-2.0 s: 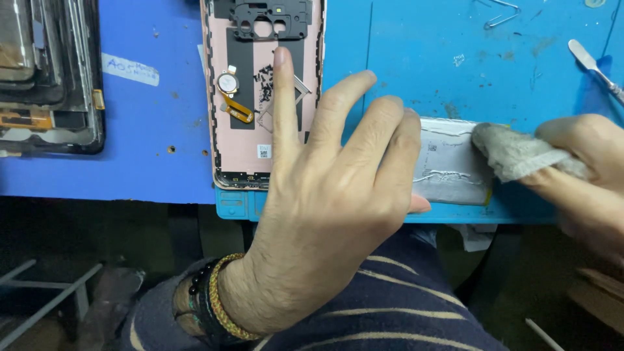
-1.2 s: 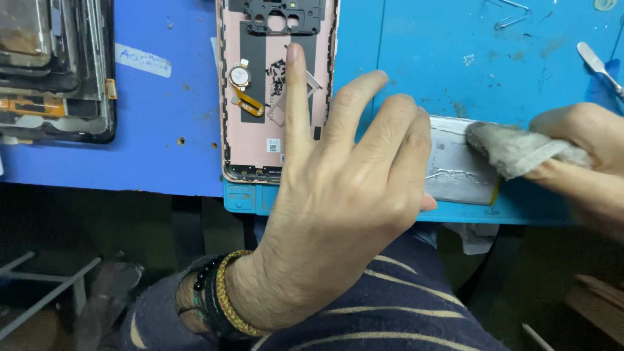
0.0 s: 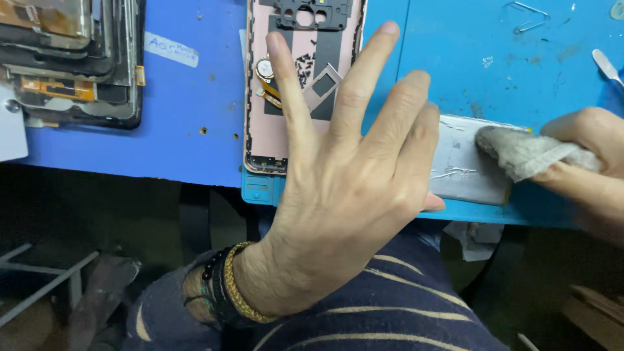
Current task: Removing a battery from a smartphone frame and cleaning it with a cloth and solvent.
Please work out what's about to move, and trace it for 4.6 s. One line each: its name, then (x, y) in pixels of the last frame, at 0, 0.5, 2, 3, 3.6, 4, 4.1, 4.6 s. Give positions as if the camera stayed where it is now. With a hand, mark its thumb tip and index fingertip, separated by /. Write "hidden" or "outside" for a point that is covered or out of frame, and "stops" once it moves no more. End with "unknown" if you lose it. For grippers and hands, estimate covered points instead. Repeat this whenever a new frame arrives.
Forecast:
grey cleaning cloth: (529, 153) (515, 155) (476, 165) (519, 164) (525, 168) (534, 201) (530, 201) (529, 216)
silver phone battery with yellow ends: (465, 161) (465, 163) (468, 175) (477, 171) (484, 173) (474, 171) stops
left hand: (430, 196)/(409, 119) (428, 201)/(411, 126) (430, 210)/(423, 99) (435, 212)/(432, 126) (439, 217)/(439, 121) (427, 201)/(476, 96) (428, 203)/(477, 95) (425, 204)/(471, 94)
right hand: (524, 174)/(535, 156) (524, 184)/(495, 158) (516, 205)/(464, 159) (537, 201)/(503, 168) (548, 207)/(519, 174) (541, 223)/(544, 213) (544, 221)/(539, 208) (544, 246)/(526, 229)

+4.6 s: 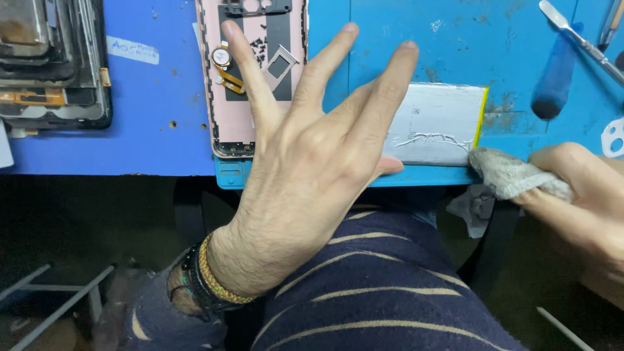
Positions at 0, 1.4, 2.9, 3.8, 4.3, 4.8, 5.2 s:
grey cleaning cloth: (514, 175) (501, 174) (493, 155) (497, 152) (477, 157) (468, 148) (474, 149)
right hand: (531, 202)/(511, 188) (526, 206)/(500, 180) (513, 184)/(503, 171) (515, 186)/(508, 164) (505, 192)/(471, 161) (515, 189)/(475, 157) (516, 173)/(488, 154)

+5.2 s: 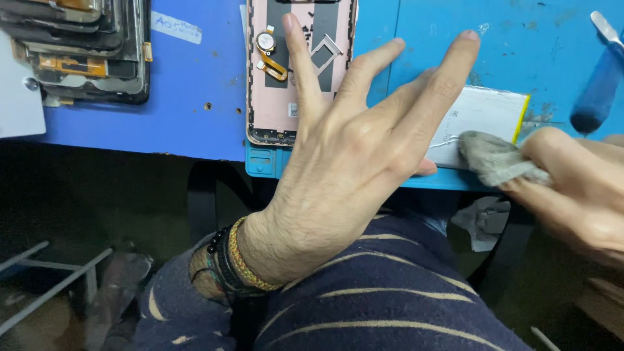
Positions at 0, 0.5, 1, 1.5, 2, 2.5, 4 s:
grey cleaning cloth: (497, 160) (480, 158) (482, 161) (481, 172) (480, 169) (453, 175) (464, 113)
silver phone battery with yellow ends: (472, 128) (463, 126) (470, 128) (474, 135) (481, 132) (469, 134) (469, 144)
left hand: (425, 160)/(472, 34) (422, 158)/(467, 34) (424, 160)/(469, 40) (419, 171)/(481, 42) (427, 166)/(481, 19) (421, 152)/(471, 10) (432, 163)/(473, 13)
right hand: (540, 187)/(512, 165) (525, 195)/(502, 179) (518, 193)/(498, 169) (525, 205)/(479, 174) (511, 204)/(467, 169) (487, 211)/(451, 172) (472, 162)/(462, 140)

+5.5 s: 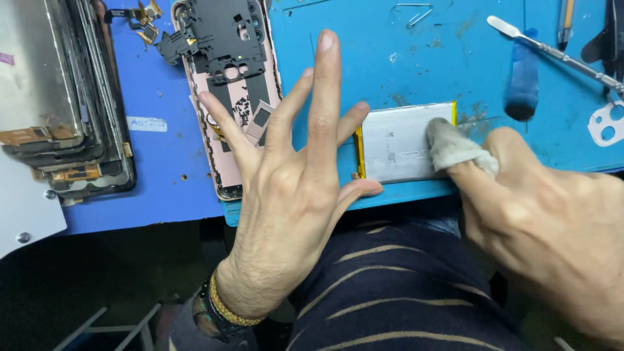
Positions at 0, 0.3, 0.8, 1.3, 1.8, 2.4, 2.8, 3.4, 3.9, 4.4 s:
grey cleaning cloth: (456, 148) (464, 138) (460, 123) (621, 99) (584, 171) (558, 178) (557, 190) (439, 335) (463, 328) (356, 282)
silver phone battery with yellow ends: (408, 143) (399, 146) (401, 145) (415, 149) (405, 149) (391, 180) (383, 150) stops
left hand: (376, 196)/(338, 69) (377, 192)/(326, 57) (372, 195)/(336, 72) (382, 185)/(356, 75) (401, 194)/(436, 72) (424, 233)/(428, 179) (380, 193)/(381, 126) outside/(435, 349) outside/(391, 284) (297, 297)/(326, 225)
right hand: (459, 177)/(439, 136) (468, 176)/(446, 129) (497, 171)/(453, 111) (582, 161)/(583, 141) (540, 190)/(550, 160) (506, 196)/(524, 168) (501, 215)/(520, 186) (462, 335)/(455, 297) (544, 302)/(561, 244) (461, 265)/(367, 185)

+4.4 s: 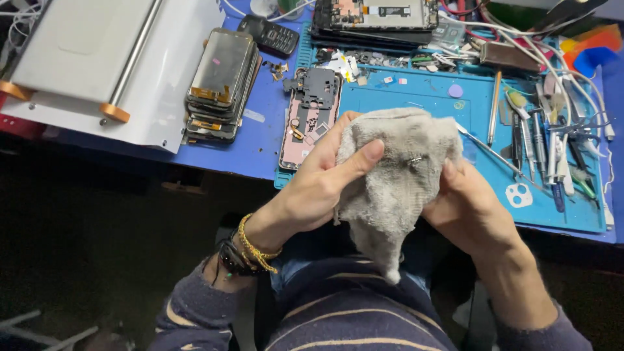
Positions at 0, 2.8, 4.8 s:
grey cleaning cloth: (393, 180) (266, 161) (292, 170)
left hand: (376, 145)/(389, 130) (231, 136)/(269, 134) (256, 158)/(299, 163)
right hand: (449, 164)/(401, 146) outside unknown

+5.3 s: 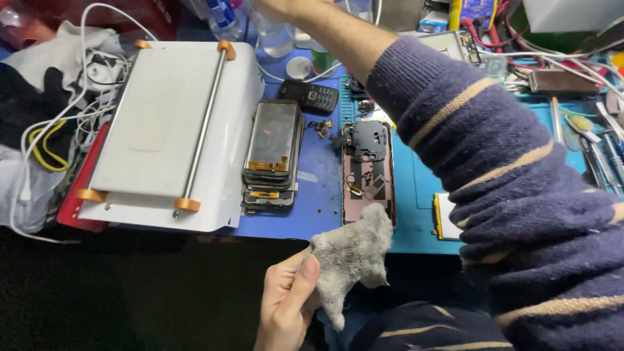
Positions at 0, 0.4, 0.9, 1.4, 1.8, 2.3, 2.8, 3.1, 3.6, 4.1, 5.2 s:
grey cleaning cloth: (351, 258) (356, 251) (432, 261) (507, 284) (544, 288) (571, 274) (601, 252) (595, 256) (507, 257) (503, 235) (514, 253)
silver phone battery with yellow ends: (450, 216) (450, 216) (450, 216) (450, 216) (450, 216) (450, 216) (450, 216) (450, 216) (477, 240) stops
left hand: (312, 261)/(343, 249) (317, 255)/(346, 239) (404, 252)/(421, 237) (502, 237)/(497, 234) (512, 236)/(510, 215) (546, 305)/(526, 271) (536, 334)/(516, 310) (465, 260)/(458, 212) (471, 271)/(475, 185) (465, 266)/(461, 179) (468, 269)/(455, 211)

